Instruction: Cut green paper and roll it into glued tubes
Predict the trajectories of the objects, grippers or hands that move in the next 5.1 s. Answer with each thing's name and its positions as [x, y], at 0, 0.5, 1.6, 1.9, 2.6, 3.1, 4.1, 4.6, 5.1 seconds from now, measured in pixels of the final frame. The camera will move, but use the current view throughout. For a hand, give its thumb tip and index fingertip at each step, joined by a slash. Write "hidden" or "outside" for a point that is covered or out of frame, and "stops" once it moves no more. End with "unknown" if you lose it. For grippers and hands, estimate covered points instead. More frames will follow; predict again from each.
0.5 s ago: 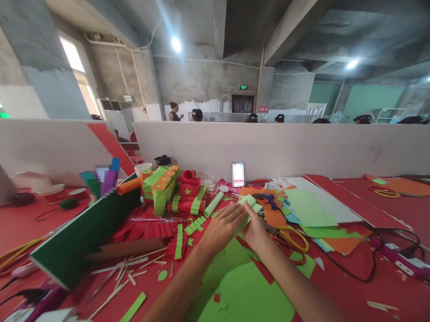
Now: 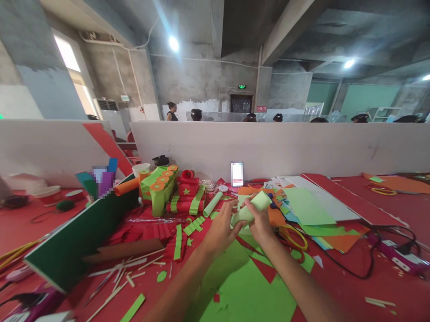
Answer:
light green paper sheet (tube): [253, 207] [250, 213] [235, 217] [235, 215] [242, 222] [243, 222] [245, 224] [246, 228] [246, 227]
left hand: [244, 223]/[241, 204] [241, 232]/[245, 217] [227, 216]/[229, 218] [232, 213]/[232, 210] [235, 224]/[240, 226] [235, 223]/[241, 229] [234, 226]/[239, 231] [238, 229]/[242, 229] [234, 227]/[238, 231]
right hand: [247, 202]/[252, 199] [234, 215]/[242, 210] [241, 221]/[232, 212] [238, 218]/[235, 213] [235, 230]/[234, 224] [236, 229]/[236, 226] [239, 233]/[236, 225] [239, 236]/[236, 231] [238, 237]/[238, 235]

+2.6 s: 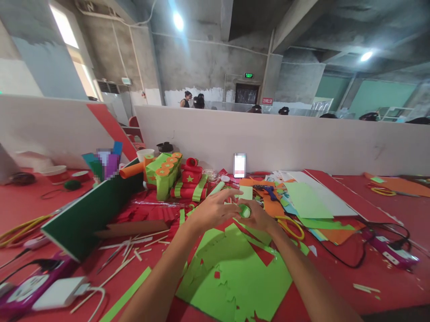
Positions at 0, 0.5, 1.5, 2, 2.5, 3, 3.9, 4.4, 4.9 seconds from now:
light green paper sheet (tube): [244, 210] [245, 210] [247, 212] [247, 215] [248, 215] [247, 217] [245, 219] [248, 218] [251, 222]
left hand: [237, 211]/[241, 213] [238, 211]/[242, 216] [236, 213]/[240, 217] [240, 215]/[244, 216] [237, 213]/[240, 218] [239, 216]/[241, 218] [237, 217]/[239, 222] [238, 214]/[244, 218] [243, 220]/[241, 223]
right hand: [237, 217]/[235, 212] [237, 217]/[237, 214] [239, 220]/[237, 213] [240, 222]/[237, 218] [238, 224]/[239, 222] [240, 226]/[236, 220] [244, 228]/[241, 222] [242, 226]/[237, 219] [244, 237]/[244, 233]

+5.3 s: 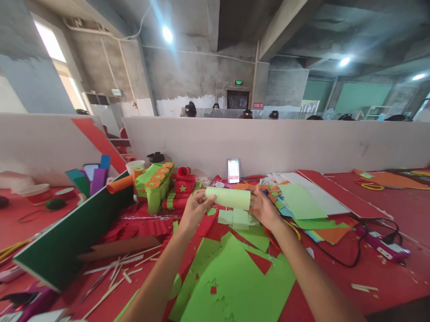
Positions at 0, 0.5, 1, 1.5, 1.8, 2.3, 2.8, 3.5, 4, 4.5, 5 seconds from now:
light green paper sheet (tube): [228, 198] [227, 196] [227, 199] [226, 202] [228, 201] [225, 200] [226, 199] [230, 203] [237, 203] [238, 206] [233, 204]
right hand: [256, 187]/[246, 192] [244, 196]/[246, 201] [241, 198]/[246, 203] [240, 199]/[245, 203] [243, 197]/[247, 201] [240, 201]/[238, 197] [241, 200]/[239, 196] [246, 203]/[244, 195] stops

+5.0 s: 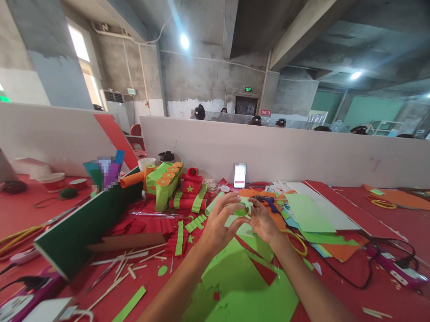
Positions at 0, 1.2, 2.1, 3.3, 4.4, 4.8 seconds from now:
left hand: [245, 221]/[244, 210] [239, 210]/[235, 215] [246, 221]/[242, 205] [224, 203]/[224, 205] [222, 203]/[221, 205] [226, 206]/[225, 207]

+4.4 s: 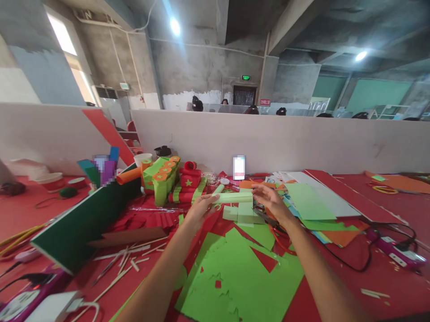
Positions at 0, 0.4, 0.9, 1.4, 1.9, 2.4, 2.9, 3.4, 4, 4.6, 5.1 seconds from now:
light green paper sheet (tube): [235, 198] [238, 202] [242, 198] [239, 203] [238, 203] [237, 203] [237, 202] [224, 190] [221, 186] [237, 209] [238, 209]
left hand: [221, 195]/[220, 197] [224, 198]/[223, 199] [222, 198]/[221, 197] [229, 213]/[233, 210] [229, 212]/[232, 208] [228, 212]/[231, 209] [228, 213]/[231, 209] [216, 199]/[217, 194] [217, 198]/[217, 193] [222, 217]/[228, 218] [223, 216]/[227, 217]
right hand: [255, 197]/[252, 188] [251, 203]/[247, 197] [254, 202]/[250, 197] [251, 207]/[246, 200] [251, 206]/[247, 199] [251, 208]/[246, 200] [251, 203]/[247, 199] [268, 188]/[266, 187] [269, 198]/[269, 198] [271, 196]/[273, 200] [274, 192]/[274, 195]

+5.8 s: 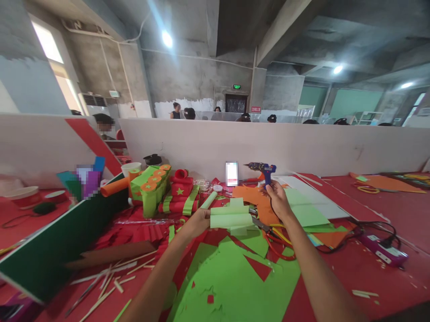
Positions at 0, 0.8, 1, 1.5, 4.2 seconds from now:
blue hot glue gun: [264, 170] [271, 179] [270, 182] [272, 180] [239, 208]
right hand: [267, 185]/[267, 183] [269, 186]/[270, 185] [267, 189]/[268, 185] [272, 185]/[267, 191] [238, 212]/[246, 213]

